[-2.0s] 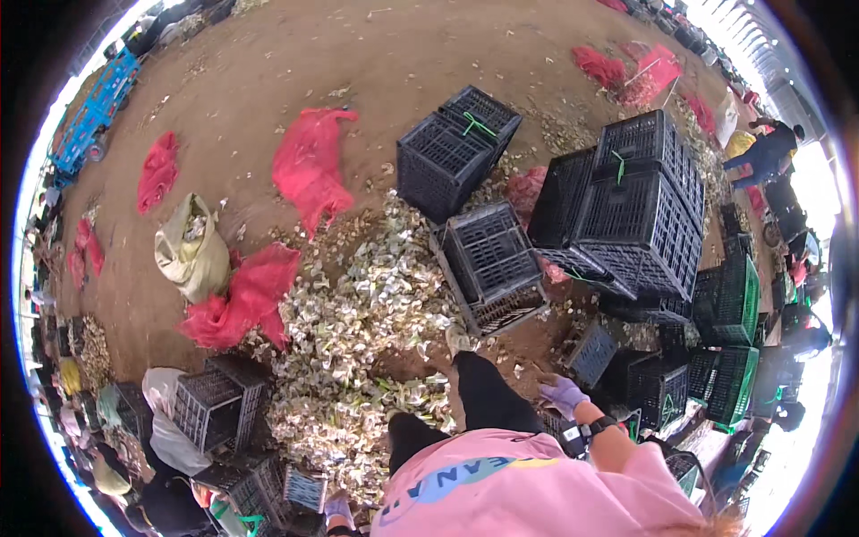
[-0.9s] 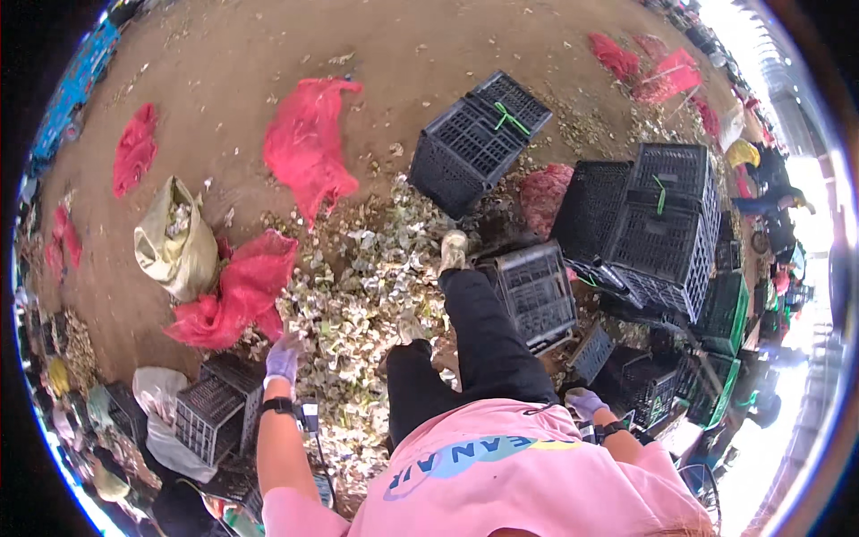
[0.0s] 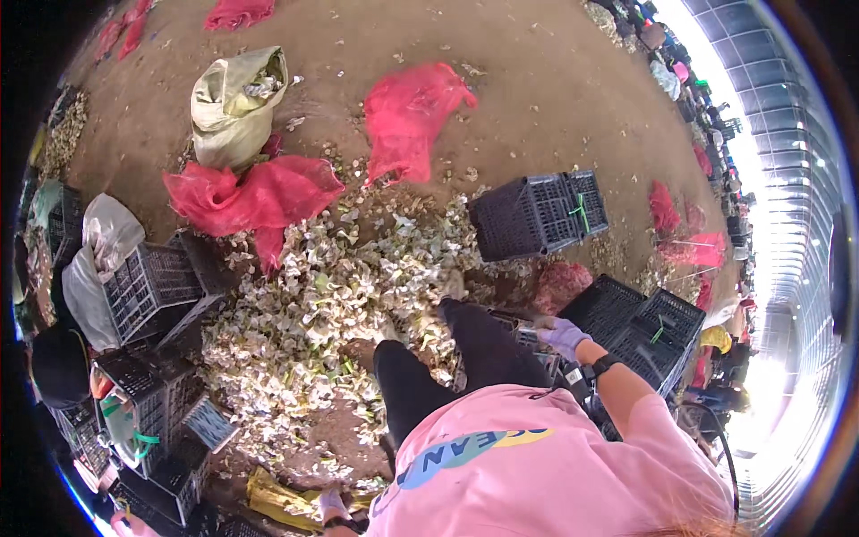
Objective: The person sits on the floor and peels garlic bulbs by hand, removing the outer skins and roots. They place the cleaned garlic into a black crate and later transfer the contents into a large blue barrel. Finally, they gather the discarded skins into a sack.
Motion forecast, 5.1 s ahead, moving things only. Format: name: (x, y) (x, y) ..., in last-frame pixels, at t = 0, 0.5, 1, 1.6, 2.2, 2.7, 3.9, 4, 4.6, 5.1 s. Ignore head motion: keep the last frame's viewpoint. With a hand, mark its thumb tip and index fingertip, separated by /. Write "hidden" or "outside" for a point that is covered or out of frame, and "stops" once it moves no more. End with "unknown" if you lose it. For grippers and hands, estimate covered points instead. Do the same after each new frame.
pale yellow woven sack: (236, 107) (236, 107) (236, 107) (236, 107) (236, 107) (236, 107) (236, 107) (236, 107) (217, 93) (174, 175)
left hand: (333, 482)/(337, 484) (301, 384)/(298, 377) (396, 470)/(389, 463) (420, 434)/(411, 429) (437, 408)/(427, 405) (412, 434)/(404, 431) (217, 156)/(192, 149) (220, 137)/(194, 125) (158, 120)/(161, 120) (110, 256)/(125, 264)
right hand: (539, 334)/(537, 326) (568, 334)/(565, 327) (585, 260)/(580, 259) (592, 266)/(589, 268) (570, 226)/(566, 227) (528, 208)/(522, 207) (311, 103)/(321, 104) (307, 101)/(321, 101) (248, 58)/(246, 61) (188, 108)/(190, 130)

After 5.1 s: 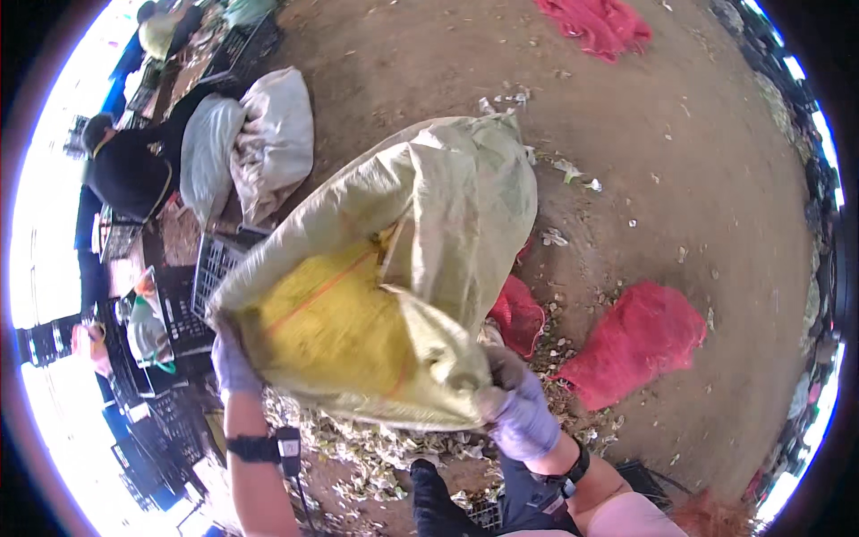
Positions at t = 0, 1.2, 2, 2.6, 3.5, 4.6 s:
pale yellow woven sack: (383, 275) (477, 219) (486, 197) (425, 239) (374, 270) (416, 245)
left hand: (216, 317)/(240, 312) (446, 201)/(430, 162) (467, 253)/(469, 224) (319, 367)/(318, 354) (299, 261)/(280, 242) (299, 443)/(311, 448)
right hand: (488, 395)/(456, 355) (560, 324)/(561, 317) (536, 192)/(561, 154) (493, 52)/(466, 48) (388, 235)/(373, 177) (482, 383)/(500, 384)

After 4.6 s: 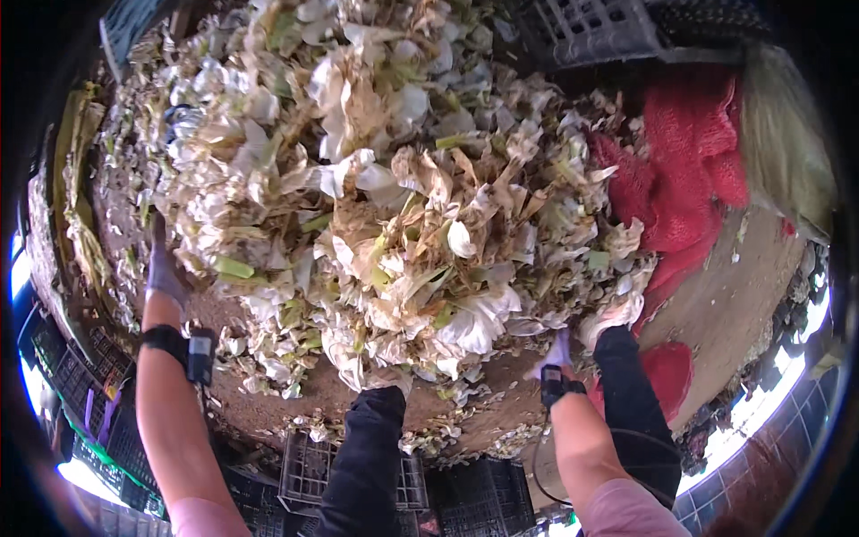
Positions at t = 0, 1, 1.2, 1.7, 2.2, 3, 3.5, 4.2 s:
pale yellow woven sack: (785, 141) (785, 141) (785, 141) (785, 141) (785, 141) (791, 140) (819, 207) (766, 153)
bunch of garlic skins: (389, 255) (464, 277) (533, 352) hidden hidden hidden (790, 190) hidden
left hand: (156, 221)/(175, 237) (384, 323)/(399, 304) (445, 420)/(451, 388) unknown
right hand: (563, 321)/(558, 331) (571, 304)/(557, 306) (636, 403)/(629, 412) unknown

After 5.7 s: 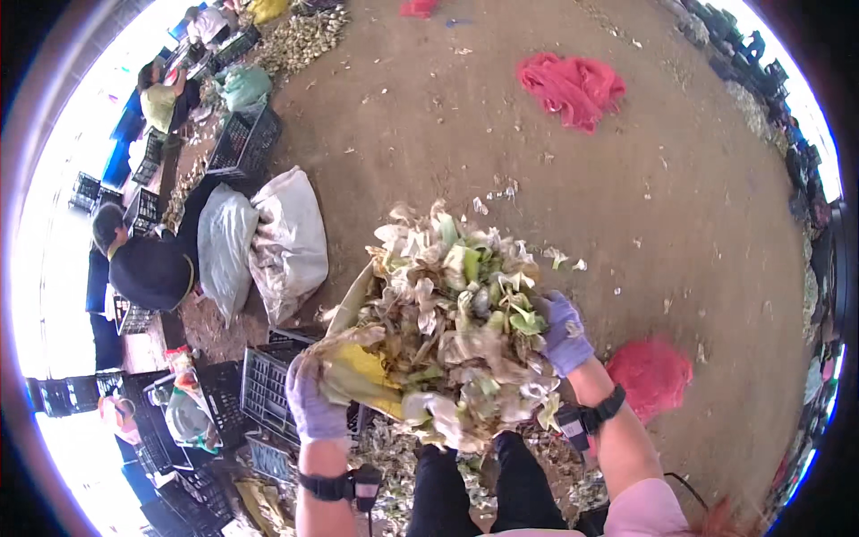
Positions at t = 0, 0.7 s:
pale yellow woven sack: (403, 352) (445, 313)
left hand: (306, 354)/(317, 348) (391, 406)/(396, 400)
right hand: (532, 309)/(531, 297) (418, 358)/(413, 345)

